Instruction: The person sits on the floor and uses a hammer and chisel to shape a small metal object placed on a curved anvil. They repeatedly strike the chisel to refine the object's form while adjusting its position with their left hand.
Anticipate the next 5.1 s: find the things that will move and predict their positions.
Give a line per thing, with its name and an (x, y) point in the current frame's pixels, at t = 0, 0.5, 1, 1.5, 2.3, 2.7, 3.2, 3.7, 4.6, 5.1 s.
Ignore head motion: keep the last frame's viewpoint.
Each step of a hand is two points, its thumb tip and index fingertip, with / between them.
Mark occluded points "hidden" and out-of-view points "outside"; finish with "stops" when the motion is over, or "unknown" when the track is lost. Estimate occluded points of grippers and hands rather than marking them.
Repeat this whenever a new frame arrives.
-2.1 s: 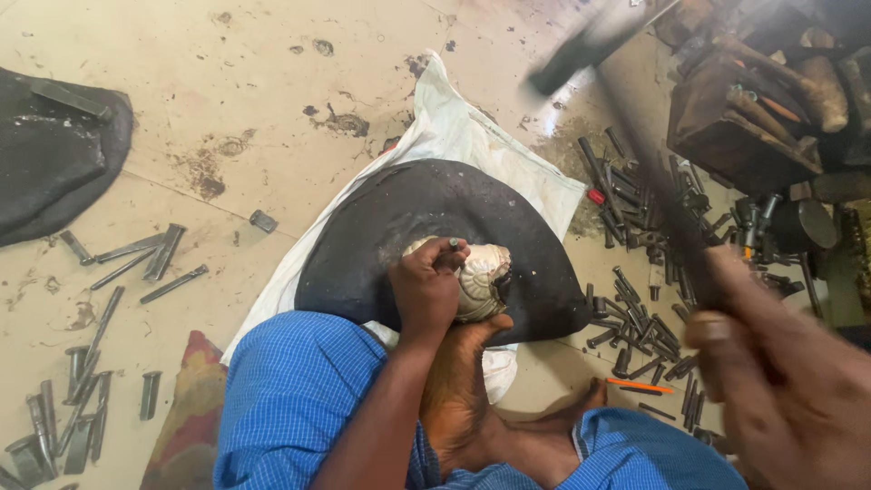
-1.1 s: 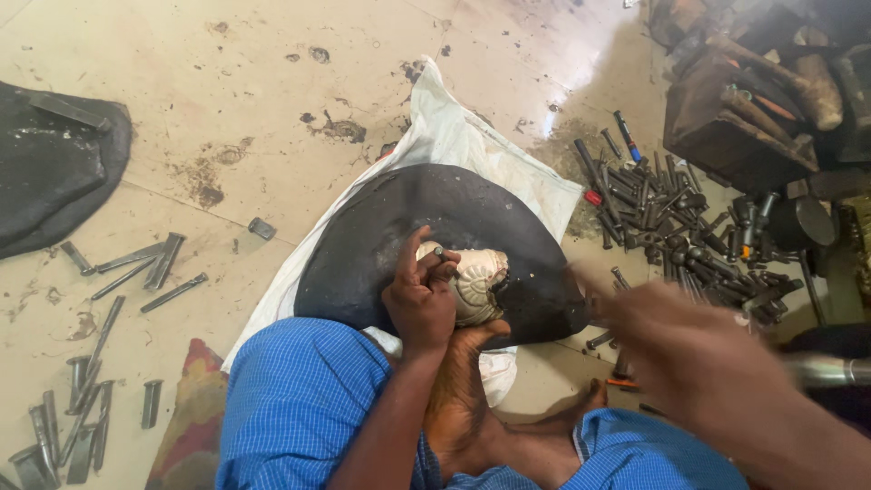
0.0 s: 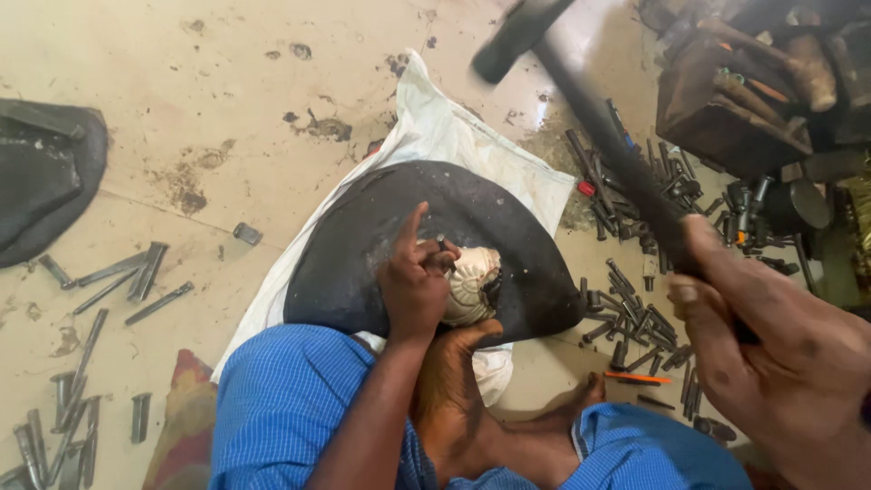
dark-handled chasing hammer: (608, 143) (549, 226) (732, 116) (605, 219) (680, 284) (688, 363) (653, 358) (563, 354) (559, 333) (499, 364)
small steel chisel: (444, 248) (477, 237) (518, 238) (517, 228) (506, 226) (500, 298) (506, 334) (480, 331) (445, 348) (444, 360)
embossed silver metal piece: (465, 283) (495, 275) (533, 276) (528, 266) (531, 274) (542, 324) (524, 363) (492, 358) (468, 369) (463, 378)
left hand: (430, 251)/(418, 201) (476, 239)/(467, 189) (514, 239)/(504, 192) (519, 228)/(511, 179) (508, 226)/(502, 223) (500, 305)/(493, 293) (519, 333)/(516, 322) (490, 338)/(484, 330) (461, 350)/(452, 328) (455, 363)/(417, 315)
right hand: (687, 285)/(697, 229) (643, 299)/(610, 254) (778, 239)/(782, 191) (693, 261)/(681, 221) (734, 364)/(732, 334) (747, 463)/(748, 429) (711, 469)/(705, 405) (648, 458)/(624, 383) (644, 449)/(639, 377) (621, 470)/(582, 392)

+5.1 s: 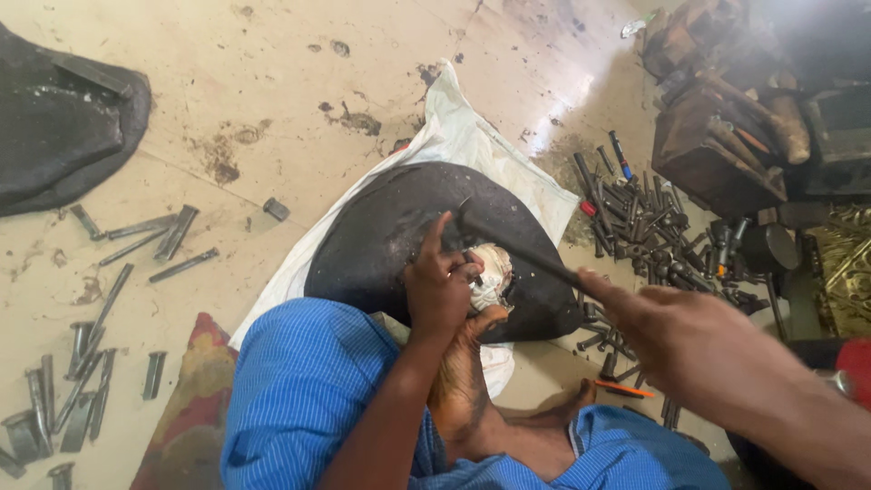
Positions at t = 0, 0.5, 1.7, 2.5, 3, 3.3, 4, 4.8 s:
dark-handled chasing hammer: (527, 255) (534, 247) (564, 243) (591, 211) (689, 133) (582, 234) (592, 241) (673, 195)
small steel chisel: (468, 261) (456, 257) (463, 272) (489, 244) (490, 239) (496, 238) (505, 233) (512, 228)
embossed silver metal piece: (485, 279) (474, 277) (490, 278) (503, 265) (501, 262) (505, 261) stops
left hand: (477, 266)/(448, 214) (462, 265)/(434, 213) (471, 274)/(436, 227) (493, 249)/(473, 194) (491, 243)/(480, 194) (496, 240)/(488, 190) (507, 238)/(503, 186) (505, 230)/(514, 181)
right hand: (636, 345)/(603, 280) (635, 329)/(614, 272) (673, 345)/(635, 270) (662, 296)/(649, 266) (708, 282)/(733, 218) (663, 315)/(657, 270) (680, 326)/(671, 279) (715, 297)/(724, 262)

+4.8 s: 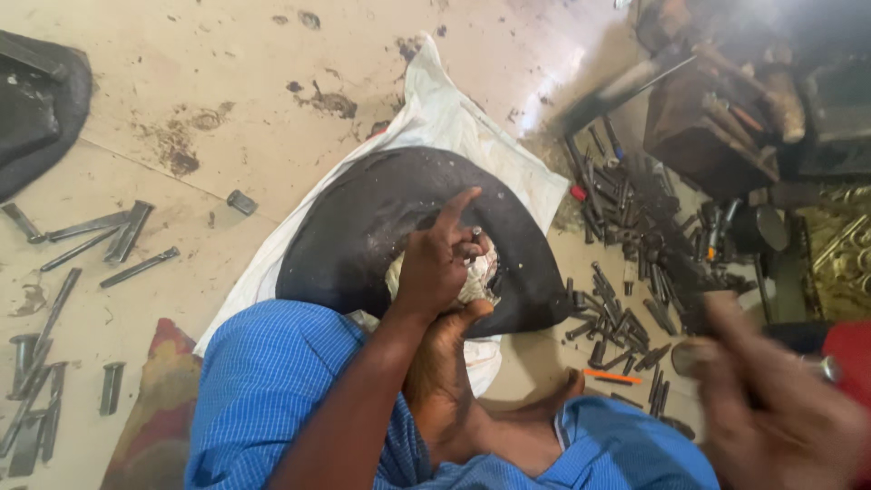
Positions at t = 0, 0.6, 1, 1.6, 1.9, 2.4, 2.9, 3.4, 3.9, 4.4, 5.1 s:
dark-handled chasing hammer: (659, 211) (621, 235) (752, 117) (620, 112) (600, 65) (600, 69) (513, 241) (653, 238) (627, 246) (627, 250) (597, 264)
small steel chisel: (475, 241) (457, 255) (447, 242) (426, 237) (418, 241) (420, 242) (446, 241) (494, 243) (521, 241) stops
embossed silver metal piece: (468, 272) (471, 276) (456, 272) (435, 267) (431, 266) (439, 267) (451, 271) (498, 277) (524, 271) stops
left hand: (467, 243)/(475, 188) (459, 245)/(465, 209) (454, 245)/(433, 190) (432, 241)/(408, 182) (428, 240)/(393, 183) (434, 246)/(393, 190) (444, 240)/(431, 186) (499, 245)/(498, 233) (512, 247)/(522, 233) (506, 248)/(522, 230) (512, 244)/(522, 229)
right hand: (707, 340)/(719, 296) (662, 354)/(680, 293) (730, 244)/(745, 183) (625, 242)/(600, 182) (643, 199)/(648, 127) (646, 251)/(648, 163) (603, 308)/(592, 251) (693, 343)/(701, 287) (693, 335)/(676, 299) (681, 329)/(667, 272) (654, 348)/(643, 289)

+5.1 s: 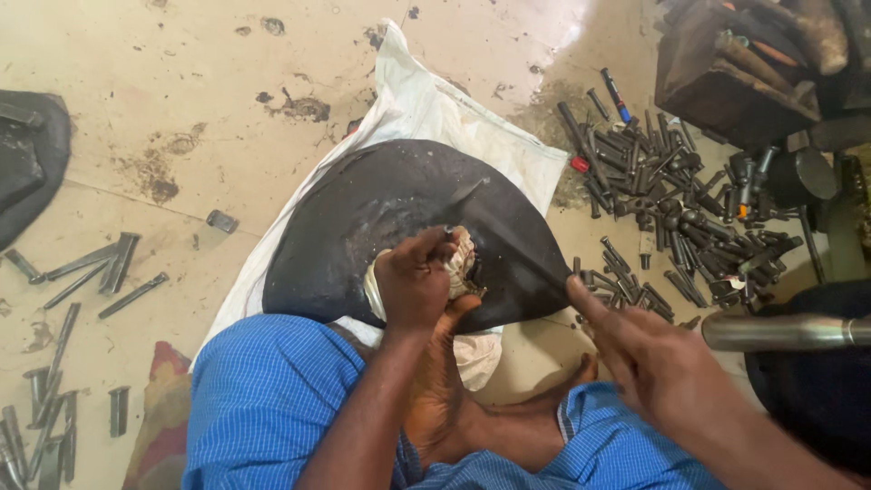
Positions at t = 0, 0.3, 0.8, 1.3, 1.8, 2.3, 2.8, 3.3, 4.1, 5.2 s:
dark-handled chasing hammer: (531, 261) (655, 199) (536, 250) (689, 231) (542, 258) (638, 238) (548, 274) (625, 204) (529, 266) (443, 246)
small steel chisel: (448, 237) (450, 235) (454, 236) (454, 231) (457, 232) (458, 235) (463, 234) (454, 239) (436, 245) (355, 259)
embossed silver metal piece: (450, 269) (449, 266) (448, 265) (444, 265) (445, 267) (425, 272) (440, 269) (447, 270) (441, 272) (366, 290)
left hand: (440, 246)/(449, 227) (440, 247)/(448, 226) (444, 245)/(451, 229) (440, 245)/(455, 224) (444, 246)/(457, 224) (444, 252)/(458, 230) (446, 248)/(460, 231) (446, 245)/(453, 229) (438, 250)/(438, 237) (356, 267)/(361, 259)
right hand: (600, 354)/(583, 286) (661, 321)/(675, 266) (614, 348)/(595, 296) (664, 337)/(652, 298) (599, 347)/(594, 294) (640, 340)/(654, 297) (599, 360)/(591, 312) (652, 323)/(665, 279) (606, 359)/(585, 302) (498, 345)/(505, 275)

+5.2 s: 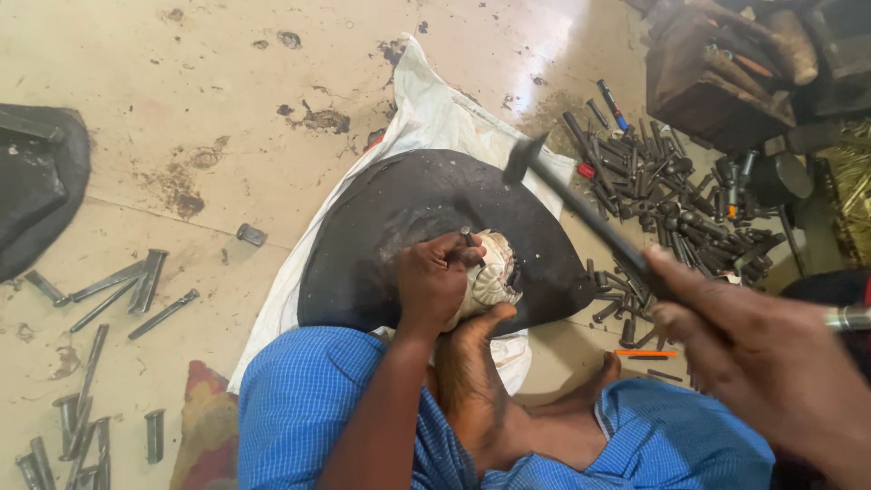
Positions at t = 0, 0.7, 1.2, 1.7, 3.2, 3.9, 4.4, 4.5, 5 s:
dark-handled chasing hammer: (592, 222) (517, 249) (530, 214) (513, 267) (589, 331) (591, 361) (595, 346) (611, 394) (594, 361)
small steel chisel: (470, 242) (455, 254) (453, 261) (448, 262) hidden (504, 308) (510, 306) stops
embossed silver metal piece: (483, 274) (475, 276) (475, 274) (475, 276) (518, 274) (529, 275) (531, 271) (536, 270) (539, 259)
left hand: (471, 250)/(476, 242) (457, 255)/(460, 255) (457, 260)/(463, 261) (455, 268)/(461, 267) (492, 295)/(501, 285) (513, 304)/(513, 293) (515, 298)/(523, 295) (514, 300)/(524, 286) (518, 302)/(531, 282)
right hand: (671, 318)/(669, 248) (625, 343)/(576, 271) (641, 333)/(624, 262) (645, 380)/(600, 298) (691, 446)/(664, 351) (709, 460)/(682, 381) (705, 436)/(665, 368) (726, 448)/(713, 399) (717, 427)/(685, 373)

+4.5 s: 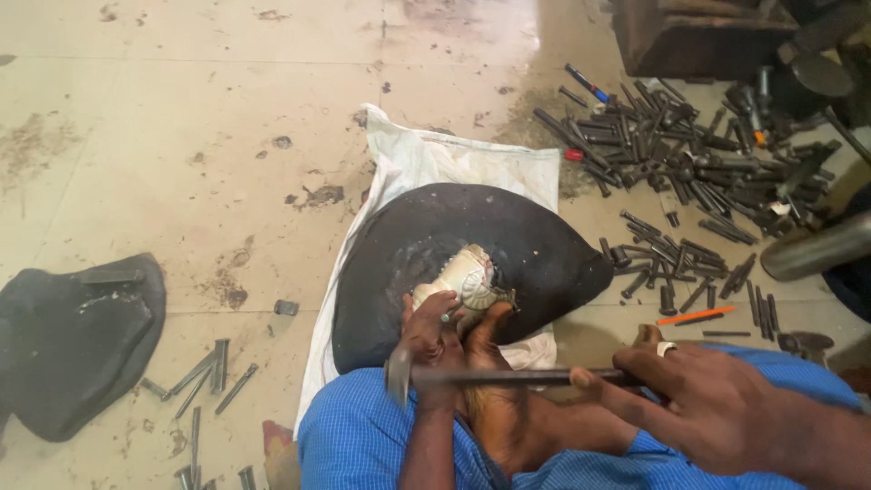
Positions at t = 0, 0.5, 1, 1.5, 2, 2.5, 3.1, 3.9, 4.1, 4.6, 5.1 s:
dark-handled chasing hammer: (506, 377) (511, 351) (560, 283) (605, 292) (621, 289) (662, 303) (637, 310) (645, 297) (658, 295) (652, 304) (655, 305)
small steel chisel: (446, 318) (450, 315) (424, 300) (406, 230) (415, 207) (448, 225) (451, 229) (499, 173) (510, 160) (490, 181) (500, 188)
embossed silver metal piece: (460, 283) (463, 272) (468, 268) (474, 239) (487, 237) (518, 247) (520, 256) (506, 250) (526, 253) (533, 236) (543, 243)
left hand: (449, 313)/(451, 300) (455, 313)/(459, 294) (435, 291)/(425, 275) (421, 229)/(426, 231) (427, 206)/(430, 220) (463, 213)/(452, 228) (468, 225)/(460, 242) (468, 175)/(452, 187) (512, 174)/(495, 176) (502, 188)/(485, 189) (512, 188)/(497, 189)
right hand: (629, 403)/(577, 363) (643, 384)/(583, 343) (664, 358)/(632, 298) (638, 342)/(634, 327) (648, 332)/(638, 308) (693, 350)/(679, 322) (664, 353)/(656, 327) (666, 335)/(657, 315) (679, 333)/(665, 311) (672, 342)/(662, 318) (681, 351)/(668, 324)

